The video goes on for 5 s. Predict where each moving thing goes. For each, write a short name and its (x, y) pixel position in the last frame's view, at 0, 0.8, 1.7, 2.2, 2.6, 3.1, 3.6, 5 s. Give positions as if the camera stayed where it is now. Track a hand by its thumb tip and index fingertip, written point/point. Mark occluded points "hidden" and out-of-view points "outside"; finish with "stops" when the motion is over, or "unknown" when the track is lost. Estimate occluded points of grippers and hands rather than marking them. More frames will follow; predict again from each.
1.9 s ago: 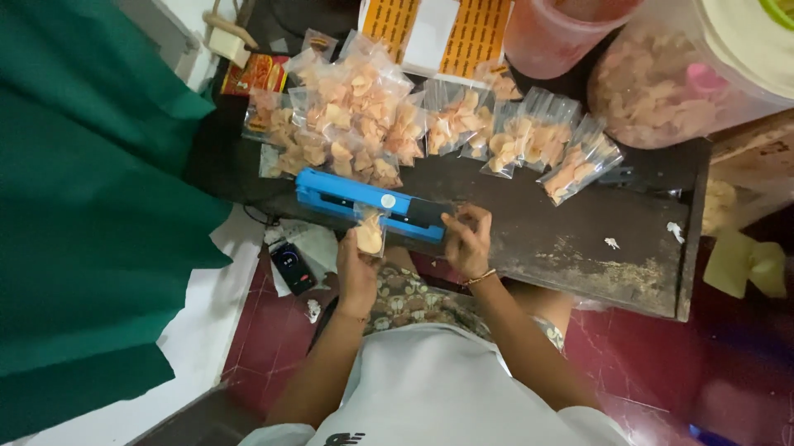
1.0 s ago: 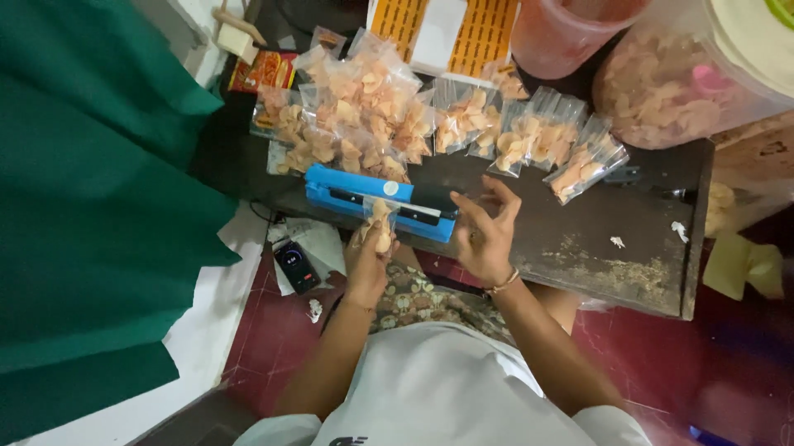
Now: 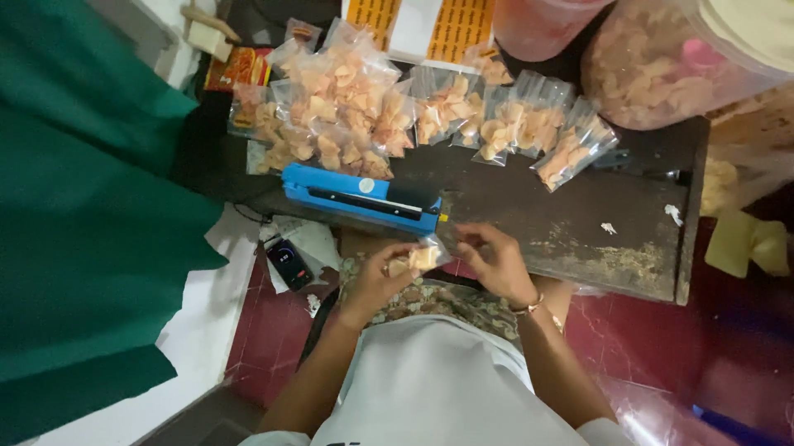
small clear bag of chips: (421, 258) (446, 263) (444, 260) (314, 99) (318, 107) stops
small clear bag of chips: (496, 135) (496, 135) (496, 135) (496, 135) (496, 135) (491, 128) (499, 143) (499, 212)
left hand: (421, 272)/(413, 245) (441, 274)/(440, 249) (436, 279)/(434, 251) (313, 121)/(300, 105) (314, 122)/(294, 96) (295, 166)/(277, 150) (425, 253)/(424, 232) (488, 195)/(492, 185)
right hand: (459, 242)/(457, 228) (474, 251)/(475, 233) (474, 271)/(487, 214) (516, 247)/(519, 232) (517, 227)/(521, 212) (475, 138)/(512, 117) (487, 164)/(512, 142) (496, 237)/(520, 196)

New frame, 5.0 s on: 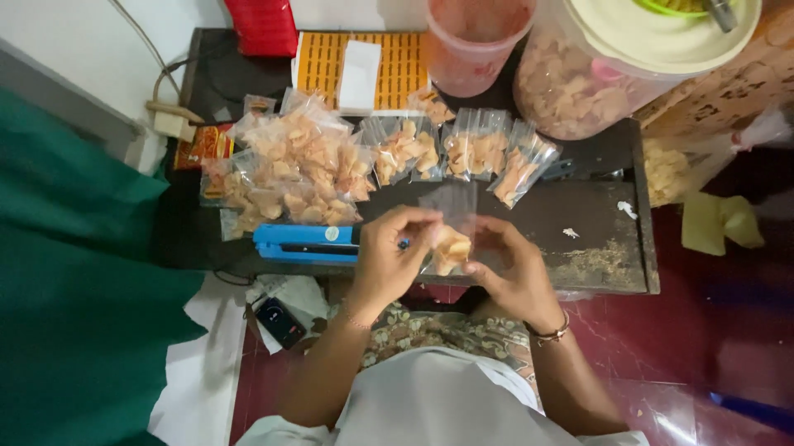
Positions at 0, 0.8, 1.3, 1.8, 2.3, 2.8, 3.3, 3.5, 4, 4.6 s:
small clear bag of chips: (452, 240) (429, 258) (419, 253) (417, 272) (404, 293) (392, 289) (387, 292) (381, 291) (353, 282) (331, 267)
left hand: (440, 226)/(441, 216) (423, 248)/(412, 243) (416, 253)/(414, 241) (414, 257)/(408, 258) (405, 291)/(385, 256) (416, 305)/(405, 285) (402, 301)/(397, 289) (397, 299)/(393, 288) (372, 283)/(364, 280) (345, 262)/(342, 262)
right hand: (456, 263)/(472, 222) (447, 251)/(458, 236) (446, 247)/(443, 241) (444, 257)/(446, 245) (424, 269)/(434, 254) (412, 270)/(426, 264) (406, 274)/(421, 267) (400, 275)/(415, 264) (404, 259)/(407, 250) (391, 256)/(379, 227)

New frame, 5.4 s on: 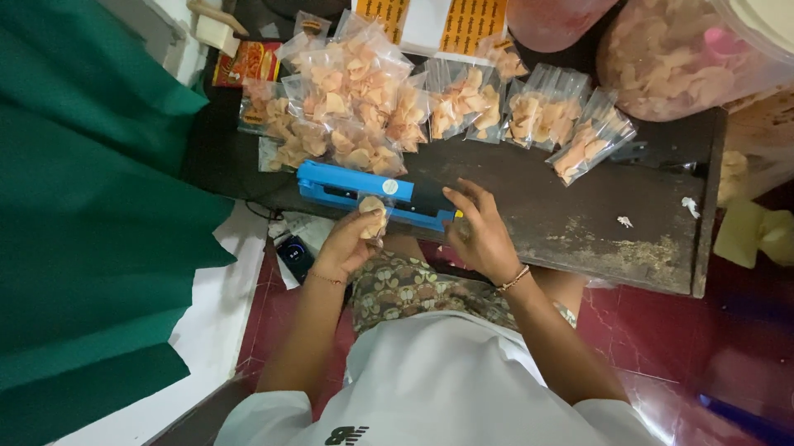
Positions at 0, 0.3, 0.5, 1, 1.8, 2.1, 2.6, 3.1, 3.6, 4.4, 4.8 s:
small clear bag of chips: (372, 214) (374, 214) (373, 214) (374, 217) (373, 221) (373, 221) (373, 221) (373, 221) (378, 217) (432, 258) (437, 261)
left hand: (385, 210)/(381, 213) (385, 211)/(381, 214) (385, 210)/(381, 214) (381, 210)/(369, 212) (411, 109)/(385, 85) (448, 132)/(430, 105) (446, 134)/(438, 118) (322, 221)/(314, 218) (372, 219)/(366, 220) (424, 272)/(421, 244) (425, 274)/(429, 247)
right hand: (451, 222)/(445, 185) (449, 223)/(445, 186) (449, 221)/(446, 186) (443, 226)/(447, 192) (437, 225)/(442, 194) (436, 222)/(443, 192) (423, 220)/(440, 199) (423, 222)/(439, 200) (467, 229)/(482, 182) (452, 245)/(447, 233) (459, 250)/(458, 242)

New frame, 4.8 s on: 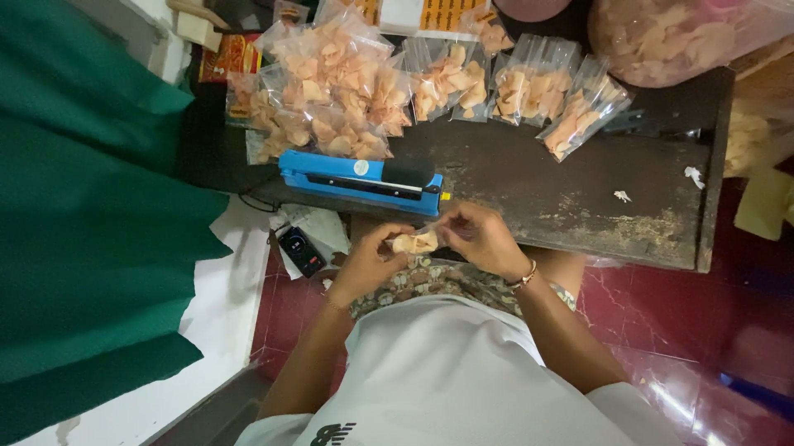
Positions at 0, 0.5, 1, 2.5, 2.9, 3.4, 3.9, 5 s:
small clear bag of chips: (416, 242) (377, 226) (313, 65) (317, 73) stops
small clear bag of chips: (509, 90) (509, 90) (509, 90) (512, 159) (487, 191) (481, 181) (481, 190) (478, 178)
left hand: (409, 256)/(413, 229) (376, 245)/(371, 216) (322, 109)/(266, 69) (442, 214)/(426, 182) (483, 184)/(474, 169) (469, 172)/(470, 168) (459, 179)/(439, 151) (444, 183)/(454, 187)
right hand: (441, 231)/(440, 223) (482, 208)/(480, 187) (526, 207)/(522, 196) (506, 155)/(545, 118) (504, 201)/(510, 156) (521, 166)/(521, 172) (517, 170)/(524, 169) (504, 191)/(508, 182)

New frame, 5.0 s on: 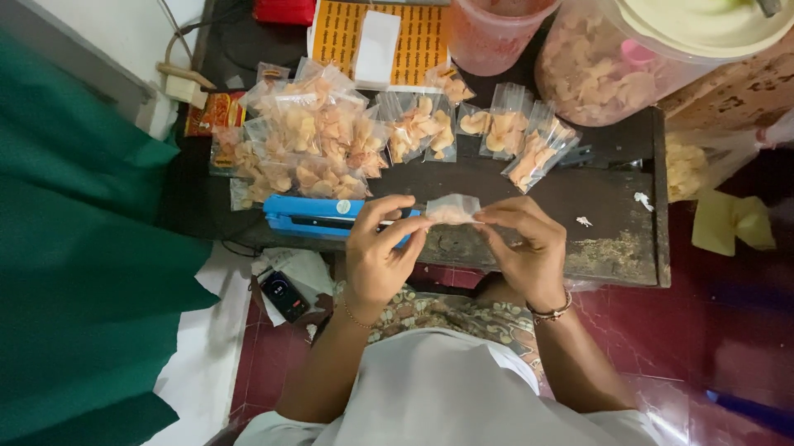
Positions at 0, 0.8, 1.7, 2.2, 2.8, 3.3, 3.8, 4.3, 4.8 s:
small clear bag of chips: (450, 213) (433, 254) (392, 273) (368, 260) (349, 244) stops
left hand: (421, 219)/(430, 222) (409, 238)/(401, 226) (401, 273)/(396, 265) (373, 255)/(371, 252) (354, 233)/(353, 234) (356, 232)/(350, 235) (353, 231)/(346, 236) (359, 239)/(350, 246) (343, 261)/(306, 246)
right hand: (475, 223)/(477, 215) (455, 242)/(467, 226) (410, 259)/(421, 246) (400, 251)/(406, 227) (406, 236)/(397, 210) (414, 240)/(404, 215) (415, 241)/(406, 218) stops

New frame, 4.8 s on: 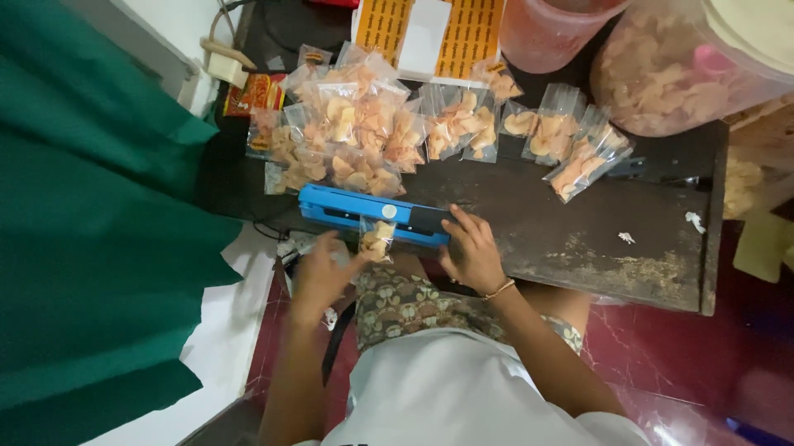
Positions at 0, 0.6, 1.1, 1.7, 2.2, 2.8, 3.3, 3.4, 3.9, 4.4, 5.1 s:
left hand: (372, 257)/(336, 237) (406, 147)/(386, 117) (402, 152)/(389, 126) (356, 231)/(330, 207) (391, 232)/(384, 220) (428, 230)/(422, 221) (426, 244)/(427, 220) (428, 246)/(427, 220) (379, 244)/(340, 237) (379, 236)/(376, 231) (372, 232)/(373, 234)
right hand: (442, 245)/(441, 221) (424, 246)/(440, 222) (422, 244)/(442, 225) (428, 245)/(438, 223) (433, 237)/(442, 221) (446, 222)/(447, 216) (437, 182)/(436, 172) (421, 166)/(416, 152) (402, 169)/(405, 148) (539, 164)/(522, 160) (533, 222)/(532, 212)

